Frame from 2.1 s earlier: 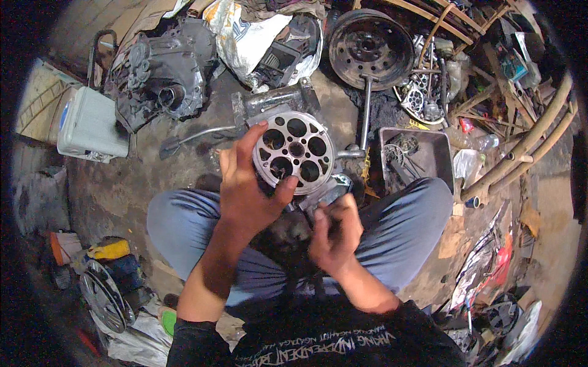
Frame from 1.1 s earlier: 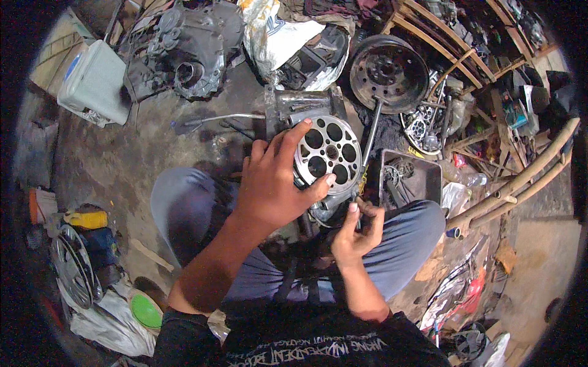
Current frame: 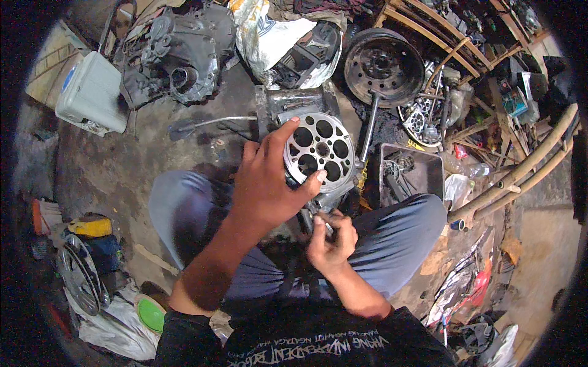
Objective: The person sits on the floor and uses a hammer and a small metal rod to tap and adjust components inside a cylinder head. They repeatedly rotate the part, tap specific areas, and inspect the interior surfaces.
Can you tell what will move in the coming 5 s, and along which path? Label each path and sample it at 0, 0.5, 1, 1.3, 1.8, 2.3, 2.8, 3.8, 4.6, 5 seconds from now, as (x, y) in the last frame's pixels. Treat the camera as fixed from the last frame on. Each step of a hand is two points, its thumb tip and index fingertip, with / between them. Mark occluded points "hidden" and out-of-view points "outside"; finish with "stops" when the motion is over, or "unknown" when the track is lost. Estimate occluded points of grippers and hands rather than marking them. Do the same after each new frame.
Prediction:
small pale grey rod: (324, 223) (339, 224) (344, 219) (350, 214) (353, 201) (326, 214) (338, 209) (347, 203) stops
right hand: (314, 220)/(320, 218) (329, 214)/(335, 215) (334, 209)/(339, 212) (342, 204)/(346, 209) (345, 196)/(352, 202) (322, 213)/(326, 219) (333, 206)/(333, 213) (339, 200)/(339, 208) (342, 198)/(344, 208) (342, 197)/(346, 208)

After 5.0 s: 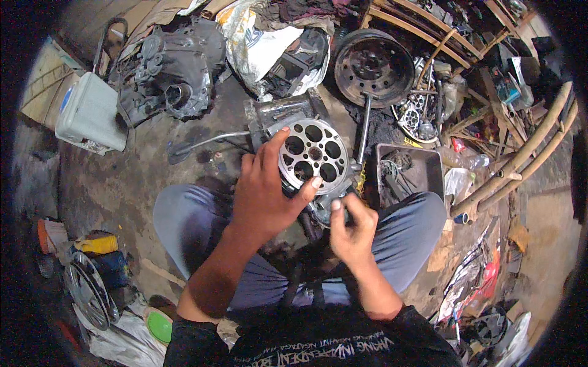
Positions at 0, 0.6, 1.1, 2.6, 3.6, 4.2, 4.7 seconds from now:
small pale grey rod: (341, 202) (347, 194) (320, 211) (338, 210) (338, 210) (388, 185) hidden
left hand: (312, 183)/(283, 130) (312, 183)/(283, 131) (313, 183)/(283, 131) (315, 184)/(285, 130) (320, 186)/(272, 124) (206, 130)/(250, 125) (206, 126)/(246, 120)
right hand: (335, 200)/(341, 210) (340, 194)/(344, 204) (318, 213)/(321, 218) (333, 208)/(335, 215) (335, 209)/(336, 218) (384, 182)/(384, 175) (335, 166)/(368, 103)

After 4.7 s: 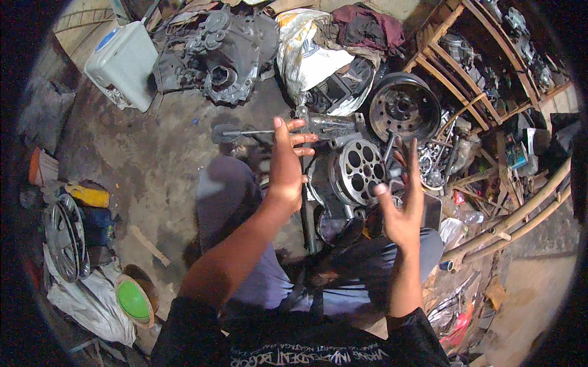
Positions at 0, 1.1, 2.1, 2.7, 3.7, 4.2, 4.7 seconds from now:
aluminium cylinder housing with round bores: (354, 174) (386, 172) (401, 175) (416, 190) (415, 181) (384, 175) (370, 153)
small pale grey rod: hidden hidden hidden hidden (448, 166) (435, 164) (436, 158)
left hand: (277, 115)/(303, 123) (357, 147)/(359, 138) (379, 172)/(384, 143) (394, 199)/(409, 170) (389, 172)/(383, 126) (368, 156)/(374, 145) (335, 137)/(377, 146)
right hand: (376, 185)/(413, 141) (416, 171)/(403, 155) (424, 174)/(413, 163) (427, 182)/(405, 164) (444, 197)/(455, 146) (448, 168)/(443, 146) (440, 166)/(447, 136)

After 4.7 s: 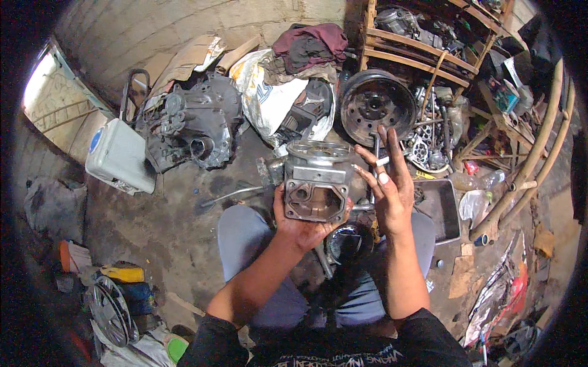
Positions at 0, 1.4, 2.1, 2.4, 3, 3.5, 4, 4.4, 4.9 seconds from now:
aluminium cylinder housing with round bores: (317, 183) (309, 189) (314, 203) (319, 210) (324, 204) (324, 208) (327, 203) (320, 198) (322, 193)
small pale grey rod: (382, 161) (392, 174) (374, 183) (373, 181) (364, 177) (369, 181) (365, 172) (352, 170) (362, 166)
left hand: (280, 181)/(330, 170) (299, 178)/(345, 179) (263, 189)/(296, 166) (292, 215)/(289, 151) (323, 231)/(294, 172) (333, 247)/(303, 200) (316, 221)/(294, 168) (296, 188)/(300, 166) (286, 174)/(324, 176)
right hand: (382, 171)/(393, 129) (410, 195)/(397, 139) (366, 193)/(380, 151) (372, 188)/(375, 150) (372, 197)/(368, 144) (355, 208)/(379, 145) (360, 189)/(372, 140) (343, 185)/(357, 142) (354, 178)/(367, 139)

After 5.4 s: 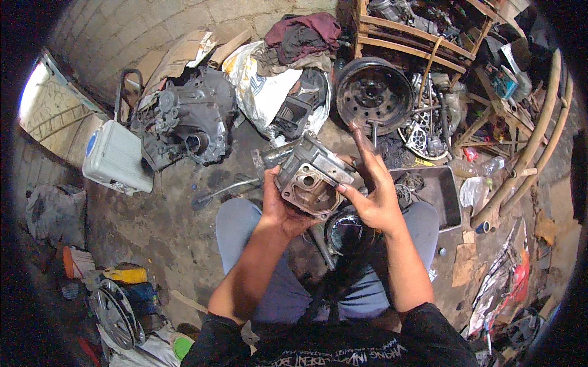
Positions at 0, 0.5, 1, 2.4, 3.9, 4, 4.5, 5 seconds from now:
aluminium cylinder housing with round bores: (315, 179) (307, 169) (295, 174) (335, 198) (418, 239) (422, 240) (421, 234) (352, 148)
left hand: (276, 164)/(319, 161) (260, 158)/(294, 147) (299, 210)/(255, 165) (351, 237)/(349, 225) (387, 212)/(394, 203) (392, 210)/(410, 213) (398, 216)/(413, 220) (334, 129)/(348, 131)
right hand: (339, 190)/(358, 133) (335, 199)/(359, 141) (342, 191)/(337, 179) (378, 231)/(365, 176) (423, 277)/(447, 235) (421, 279)/(449, 241) (408, 268)/(441, 241) (402, 203)/(404, 198)

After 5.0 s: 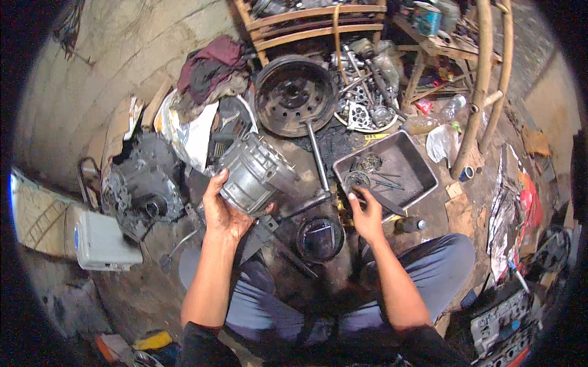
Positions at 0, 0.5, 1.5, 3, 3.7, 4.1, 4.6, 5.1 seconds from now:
aluminium cylinder housing with round bores: (254, 174) (252, 167) (211, 166) (269, 193) (270, 200) (268, 201) (269, 200) (273, 199)
hammer with steel tube handle: (319, 165) (325, 154) (327, 154) (348, 212) (338, 196) (336, 199) stops
left hand: (222, 168)/(249, 157) (216, 160)/(248, 157) (188, 167)/(193, 158) (276, 198)/(247, 154) (264, 217)/(268, 193) (260, 222)/(261, 200) (260, 218)/(261, 197) (258, 215)/(261, 196)
right hand: (351, 195)/(355, 188) (321, 182)/(335, 173) (334, 179)/(338, 183) (338, 219)/(337, 207) (317, 197)/(317, 181) (313, 203)/(317, 182) (308, 209)/(314, 186) (309, 211)/(315, 187)

